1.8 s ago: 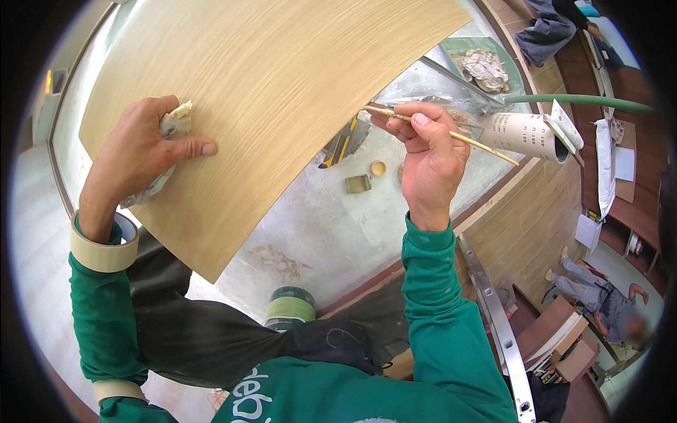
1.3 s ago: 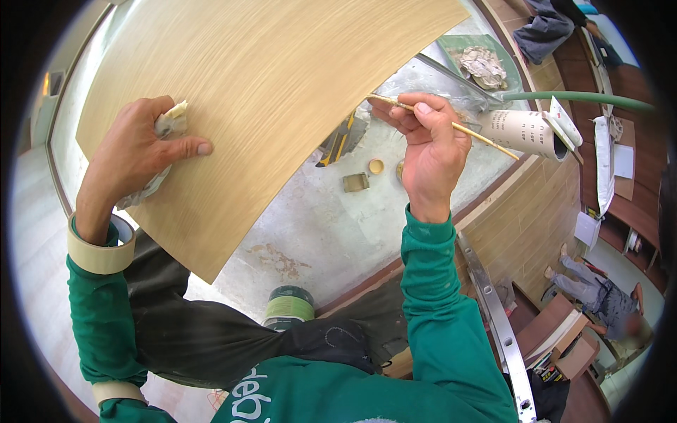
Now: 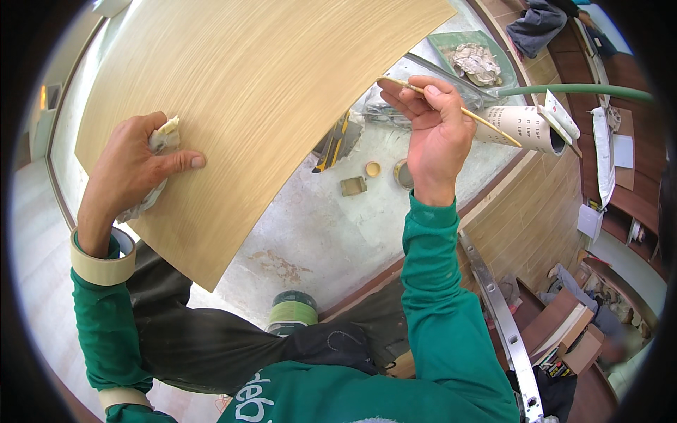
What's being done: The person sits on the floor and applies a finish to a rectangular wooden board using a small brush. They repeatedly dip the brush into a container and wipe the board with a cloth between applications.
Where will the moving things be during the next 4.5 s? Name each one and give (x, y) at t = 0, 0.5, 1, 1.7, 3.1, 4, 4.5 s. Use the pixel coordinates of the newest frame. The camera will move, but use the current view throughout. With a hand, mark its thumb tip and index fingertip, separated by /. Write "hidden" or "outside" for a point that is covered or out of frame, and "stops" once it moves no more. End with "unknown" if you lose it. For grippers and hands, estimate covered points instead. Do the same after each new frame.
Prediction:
rectangular wooden board: (249, 108) (249, 108) (249, 108) (249, 108) (187, 103) (192, 128) (192, 128)
small thin wooden paintbrush: (453, 107) (423, 145) (412, 144) (443, 115) (453, 67) (459, 173) (402, 208)
crumpled white cloth: (156, 164) (155, 164) (156, 166) (156, 165) (101, 228) (67, 200) (88, 208)
left hand: (205, 164)/(174, 146) (204, 163)/(173, 144) (206, 163)/(177, 141) (204, 162)/(173, 144) (85, 177)/(95, 175) (61, 158)/(64, 155) (94, 164)/(93, 161)
right hand: (434, 91)/(415, 77) (405, 132)/(382, 122) (390, 133)/(365, 126) (424, 104)/(403, 89) (402, 32)/(413, 38) (446, 142)/(438, 131) (389, 198)/(385, 193)

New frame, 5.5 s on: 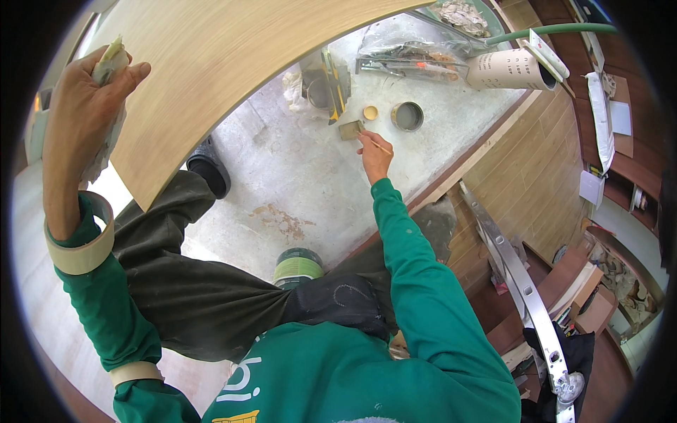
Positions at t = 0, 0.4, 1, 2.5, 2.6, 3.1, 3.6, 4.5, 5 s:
small thin wooden paintbrush: (377, 144) (380, 145) (434, 137) (433, 71) (435, 71) (439, 70) (447, 65) (426, 72) (434, 68)
crumpled white cloth: (108, 111) (109, 113) (130, 105) (157, 218) (157, 218) (154, 218) (152, 217) (156, 222) (155, 222)
left hand: (148, 67)/(128, 79) (145, 67)/(127, 78) (139, 89)/(131, 93) (262, 226)/(245, 204) (260, 226)/(246, 202) (267, 221)/(244, 198) (265, 218)/(241, 196) (249, 243)/(248, 186) (250, 242)/(249, 186)
right hand: (363, 135)/(362, 131) (367, 136)/(366, 131) (422, 124)/(408, 109) (398, 48)/(386, 39) (401, 47)/(388, 38) (402, 47)/(390, 37) (413, 42)/(404, 33) (391, 53)/(379, 44) (398, 46)/(388, 38)

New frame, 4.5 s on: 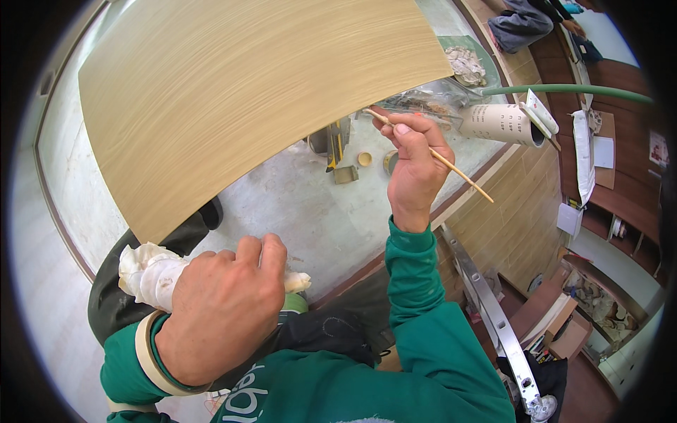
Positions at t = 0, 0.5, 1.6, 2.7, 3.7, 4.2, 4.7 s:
small thin wooden paintbrush: (432, 151) (439, 146) (416, 157) (454, 139) (477, 128) (478, 132) (484, 127)
left hand: (261, 298)/(263, 250) (262, 298)/(264, 250) (261, 297)/(263, 249) (264, 285)/(261, 244) (265, 284)/(261, 246) (260, 290)/(264, 242) (261, 290)/(263, 242)
right hand: (402, 128)/(392, 116) (410, 120)/(401, 110) (382, 132)/(373, 123) (429, 112)/(419, 101) (457, 102)/(449, 91) (459, 106)/(451, 94) (466, 100)/(459, 88)

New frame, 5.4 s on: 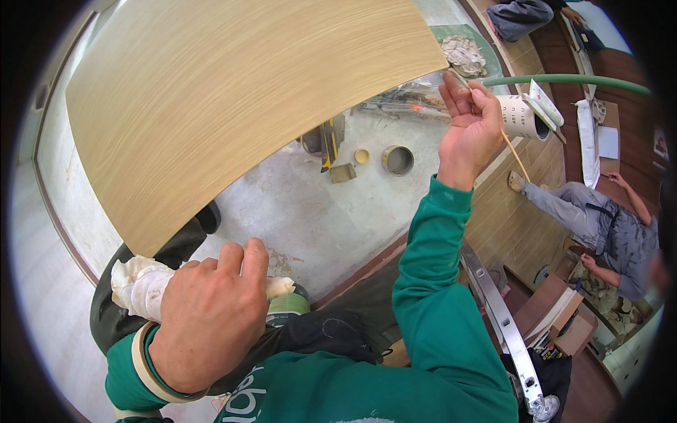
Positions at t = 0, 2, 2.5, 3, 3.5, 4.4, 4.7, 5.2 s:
small thin wooden paintbrush: (495, 123) (105, 303) (157, 283) (193, 275) (124, 270) (119, 225) (100, 241) (91, 252)
crumpled white cloth: hidden (346, 282) (396, 161) (399, 156) (420, 210) (385, 96) (366, 106) (374, 99)
right hand: (478, 93)/(471, 81) (348, 260)/(350, 242) (396, 161)/(398, 161) (401, 158)/(403, 158) (448, 187)/(439, 177) (429, 73)/(424, 68) (411, 75)/(404, 73) (422, 68)/(418, 65)

